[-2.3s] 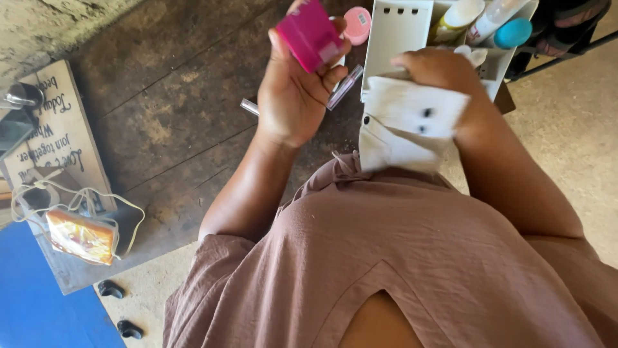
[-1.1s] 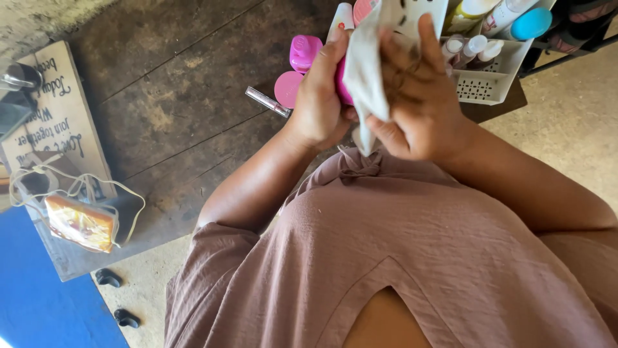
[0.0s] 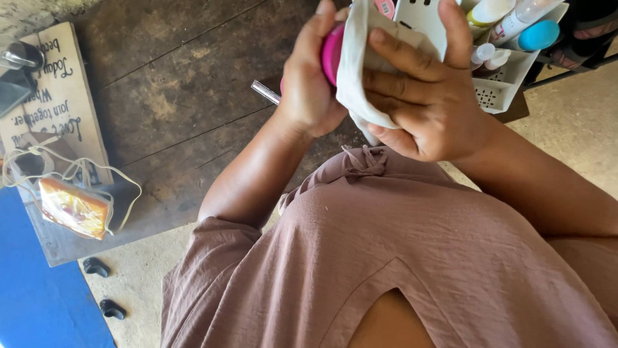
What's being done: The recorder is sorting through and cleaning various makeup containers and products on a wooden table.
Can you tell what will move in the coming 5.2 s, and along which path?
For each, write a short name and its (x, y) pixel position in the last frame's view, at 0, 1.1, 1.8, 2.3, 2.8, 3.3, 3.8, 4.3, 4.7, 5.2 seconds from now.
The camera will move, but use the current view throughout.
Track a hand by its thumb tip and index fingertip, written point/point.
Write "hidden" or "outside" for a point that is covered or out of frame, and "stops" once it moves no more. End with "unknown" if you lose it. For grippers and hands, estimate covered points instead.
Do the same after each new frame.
magenta cosmetic jar: (334, 55) (351, 64) (364, 113) (349, 102) (356, 106) (373, 96) (383, 78) (356, 61) (354, 44) (383, 90)
white cleaning cloth: (359, 72) (453, 71) (439, 68) (412, 92) (431, 127) (420, 93) (435, 82) (388, 96) (421, 91) (408, 86)
left hand: (319, 8)/(367, 42) (330, 71)/(345, 24) (358, 114)/(382, 74) (363, 120)/(360, 59) (358, 122)/(376, 85) (363, 101)/(395, 39) (377, 80)/(390, 50) (328, 41)/(365, 32) (325, 17)/(357, 14) (421, 104)/(425, 10)
right hand: (369, 112)/(357, 90) (491, 70)/(482, 83) (454, 82)/(465, 54) (463, 88)/(465, 75) (470, 95)/(461, 112) (425, 79)/(420, 73) (431, 76)/(436, 69) (386, 113)/(375, 86) (449, 80)/(432, 89) (399, 105)/(394, 81)

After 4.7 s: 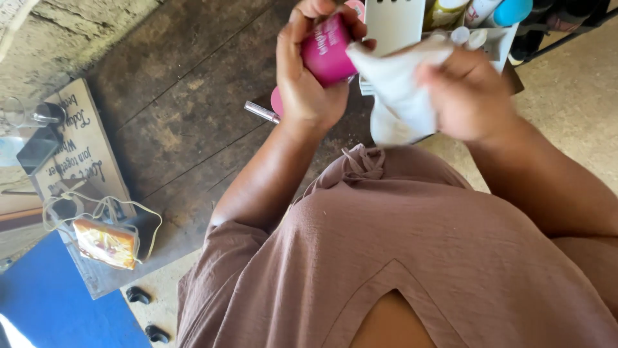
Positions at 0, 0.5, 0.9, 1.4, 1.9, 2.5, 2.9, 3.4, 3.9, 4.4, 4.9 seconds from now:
magenta cosmetic jar: (329, 50) (364, 93) (368, 90) (373, 87) (373, 114) (391, 139) hidden hidden hidden hidden (353, 175)
white cleaning cloth: (404, 89) (388, 88) (399, 105) (391, 118) (408, 129) (418, 123) (394, 179) (350, 167) (335, 183) (318, 182) (319, 158)
left hand: (296, 27)/(326, 20) (404, 104)/(396, 6) (401, 110)/(412, 50) (372, 95)/(405, 75) (323, 86)/(400, 72) (399, 180)/(417, 132) (389, 177)/(400, 127) (391, 166)/(406, 141) (352, 149)/(354, 112) (364, 183)/(376, 146) (368, 182)/(372, 140)
right hand: (431, 75)/(415, 85) (382, 107)/(372, 84) (394, 111)/(380, 83) (375, 141)/(365, 138) (378, 157)/(397, 97) (403, 138)/(383, 109) (386, 185)/(347, 149) (348, 181)/(313, 150) (330, 197)/(288, 167) (321, 198)/(277, 169) (313, 191)/(267, 161)

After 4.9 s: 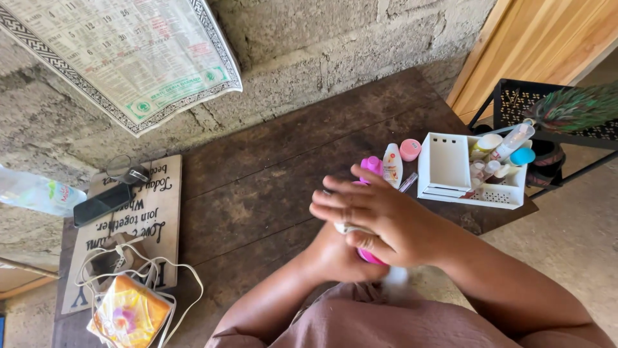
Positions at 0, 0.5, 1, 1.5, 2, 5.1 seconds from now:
white cleaning cloth: (351, 229) (344, 225) (352, 201) (341, 247) (344, 232) (429, 221)
left hand: (384, 262)/(390, 228) (374, 235)/(385, 206) (375, 235)/(385, 202) (364, 211)/(378, 194) (380, 223)/(385, 187) unknown
right hand: (343, 254)/(314, 225) (344, 254)/(313, 223) (336, 263)/(305, 236) (334, 262)/(302, 234) (331, 254)/(301, 224) (456, 200)/(428, 196)

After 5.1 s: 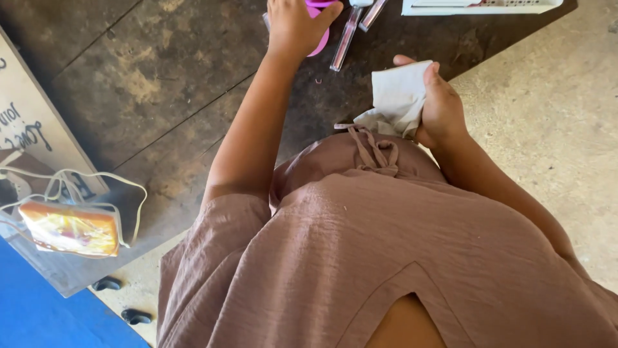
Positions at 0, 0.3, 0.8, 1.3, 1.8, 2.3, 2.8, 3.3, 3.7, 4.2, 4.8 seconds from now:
white cleaning cloth: (398, 99) (390, 86) (386, 74) (382, 80) (386, 82) (367, 50) (384, 37) (364, 58) (393, 78) (387, 74) (380, 69)
clear pink lip cream tube: (267, 21) (283, 32) (305, 47) (329, 36) (353, 46) (371, 51) (401, 60) (424, 65) (427, 70) (431, 77) (423, 58)
right hand: (435, 63)/(397, 61) (429, 47)/(391, 42) (430, 27)/(399, 20) (414, 20)/(399, 3) (387, 67)/(385, 54) (398, 74)/(380, 37) (414, 63)/(392, 36) (411, 83)/(397, 66) (411, 87)/(396, 69) unknown

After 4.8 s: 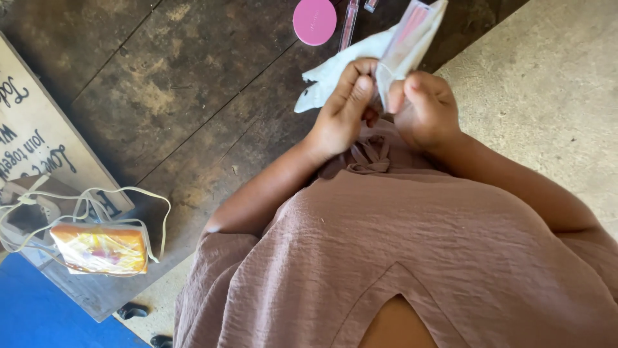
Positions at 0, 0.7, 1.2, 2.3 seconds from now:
white cleaning cloth: (367, 58) (371, 78) (397, 92) (483, 102)
clear pink lip cream tube: (406, 43) (397, 71) (399, 87) (469, 73)
left hand: (367, 82)/(382, 70) (379, 106)/(378, 80) (370, 121)/(396, 123) (378, 95)/(381, 40)
right hand: (416, 85)/(398, 114) (387, 92)/(376, 83) (418, 98)/(386, 86) (540, 87)/(507, 46)

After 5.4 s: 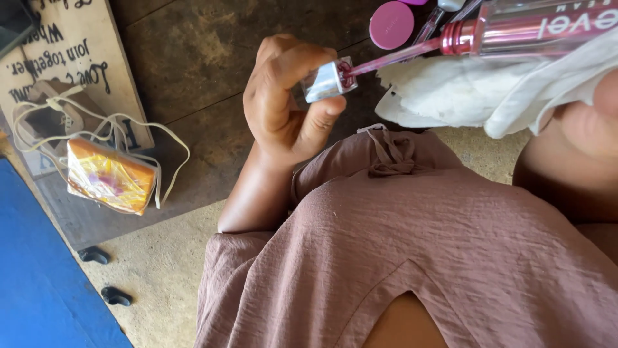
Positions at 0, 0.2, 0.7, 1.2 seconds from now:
white cleaning cloth: (492, 95) (481, 108) (469, 92) (454, 94)
clear pink lip cream tube: (531, 29) (503, 64) (465, 37) (492, 39)
left hand: (347, 105)/(322, 54) (396, 117)/(375, 69) (409, 78)/(430, 56) (393, 83)/(384, 37)
right hand: (588, 104)/outside (507, 120)/(537, 38) (532, 95)/(503, 32) (502, 89)/(518, 15)

